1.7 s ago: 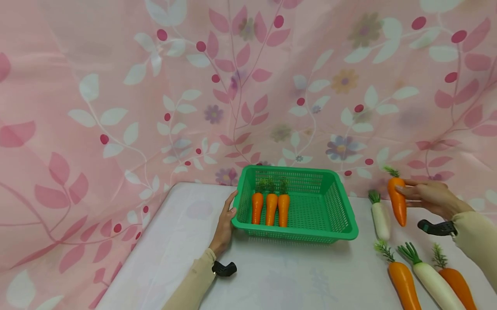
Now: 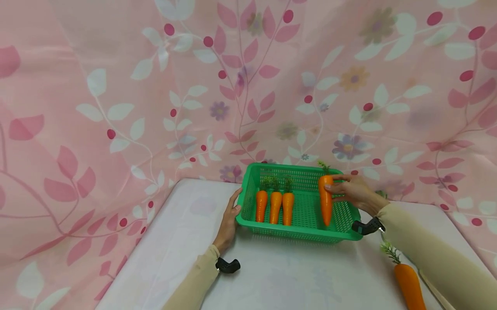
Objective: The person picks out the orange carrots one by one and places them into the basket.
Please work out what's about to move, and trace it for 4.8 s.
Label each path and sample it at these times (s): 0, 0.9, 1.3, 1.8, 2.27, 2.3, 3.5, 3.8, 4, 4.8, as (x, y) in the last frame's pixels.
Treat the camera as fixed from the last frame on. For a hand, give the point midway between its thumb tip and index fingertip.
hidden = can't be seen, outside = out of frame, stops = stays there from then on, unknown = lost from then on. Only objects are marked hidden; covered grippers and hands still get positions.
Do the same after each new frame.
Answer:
orange toy carrot: (326, 199) (307, 204) (303, 206) (298, 209) stops
right hand: (326, 182) (309, 190) (304, 193) (298, 199) (299, 200) (299, 200) (301, 201) (310, 194) (320, 189) (381, 218)

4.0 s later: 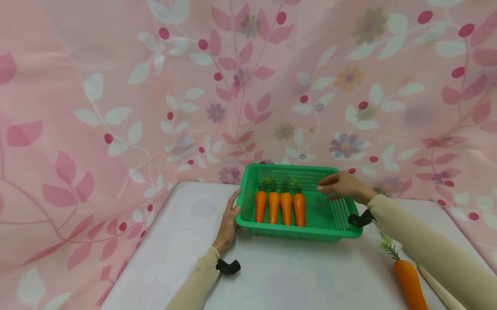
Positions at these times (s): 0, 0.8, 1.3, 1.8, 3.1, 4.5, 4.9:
orange toy carrot: (410, 285) (410, 285) (410, 285) (415, 291) (404, 276) (371, 217) (356, 208)
right hand: (318, 187) (379, 215) (394, 252) (397, 269) (398, 254) (367, 199) (355, 189)

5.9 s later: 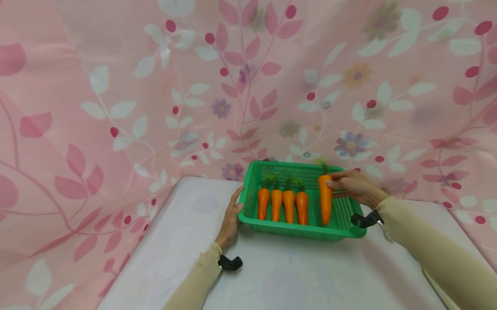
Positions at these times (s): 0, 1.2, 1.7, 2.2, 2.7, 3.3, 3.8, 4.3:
orange toy carrot: (326, 198) (317, 206) stops
right hand: (325, 180) (317, 190) (316, 190) (315, 190) (313, 193) (312, 195) (313, 194) (318, 190)

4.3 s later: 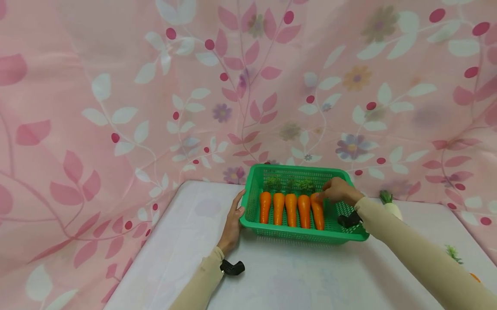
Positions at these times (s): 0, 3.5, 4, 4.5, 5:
orange toy carrot: (476, 279) hidden hidden (433, 234) (402, 218)

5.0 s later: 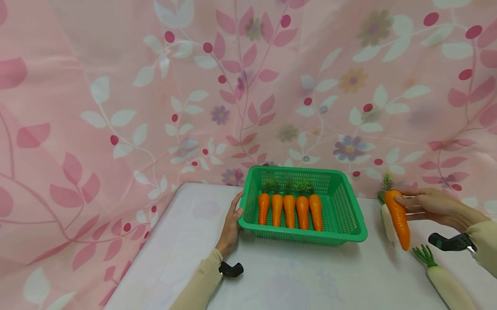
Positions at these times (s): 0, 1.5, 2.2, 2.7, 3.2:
orange toy carrot: (398, 218) (337, 205) (330, 209) (329, 213) hidden
right hand: (391, 201) (333, 186) (326, 198) (323, 201) unknown

